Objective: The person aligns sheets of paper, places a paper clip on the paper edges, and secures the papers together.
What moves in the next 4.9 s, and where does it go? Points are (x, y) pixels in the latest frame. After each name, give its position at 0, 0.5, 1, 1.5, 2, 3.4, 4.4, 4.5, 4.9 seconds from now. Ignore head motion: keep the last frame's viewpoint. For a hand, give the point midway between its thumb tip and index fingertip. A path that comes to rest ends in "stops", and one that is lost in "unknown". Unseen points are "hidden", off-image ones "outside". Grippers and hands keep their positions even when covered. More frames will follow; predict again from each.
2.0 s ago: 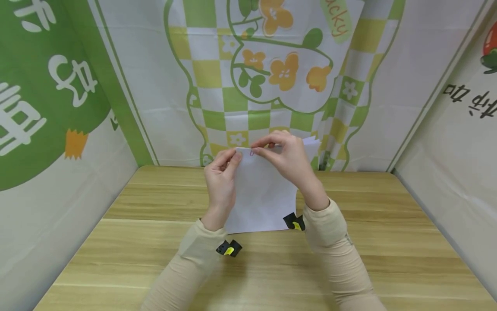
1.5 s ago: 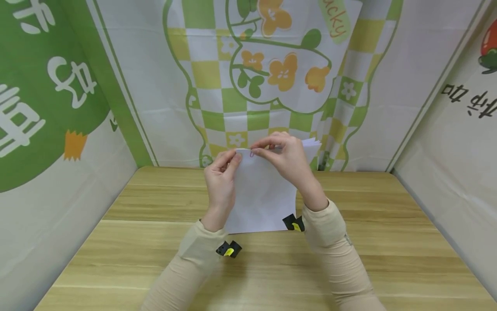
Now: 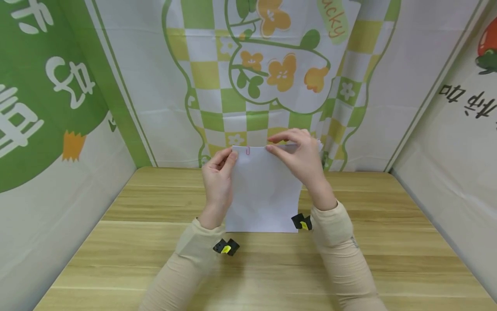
stack of white paper sheets: (266, 188) (265, 188) (264, 187) (264, 188) (263, 187) (267, 187) (271, 192) (271, 194) (271, 200)
red paper clip: (248, 151) (245, 151) (243, 151) (240, 150) (238, 148) (238, 143) (244, 140) (244, 141) (246, 147)
right hand: (261, 145) (276, 143) (291, 140) (295, 147) (293, 158) (290, 167) (293, 170) (292, 172) (292, 178)

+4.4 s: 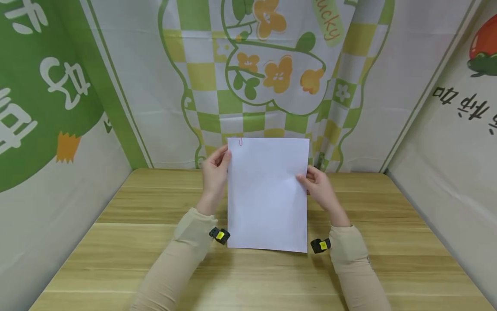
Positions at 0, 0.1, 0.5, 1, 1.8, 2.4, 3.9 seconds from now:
stack of white paper sheets: (268, 194) (267, 195) (267, 201) (269, 206) (269, 209) (271, 213) (272, 219)
red paper clip: (241, 142) (241, 143) (242, 148) (245, 155) (246, 163) (248, 168) (250, 177)
left hand: (225, 148) (225, 150) (227, 156) (229, 164) (231, 171) (233, 175) (237, 183)
right hand: (289, 171) (289, 173) (289, 179) (289, 184) (288, 188) (290, 191) (291, 198)

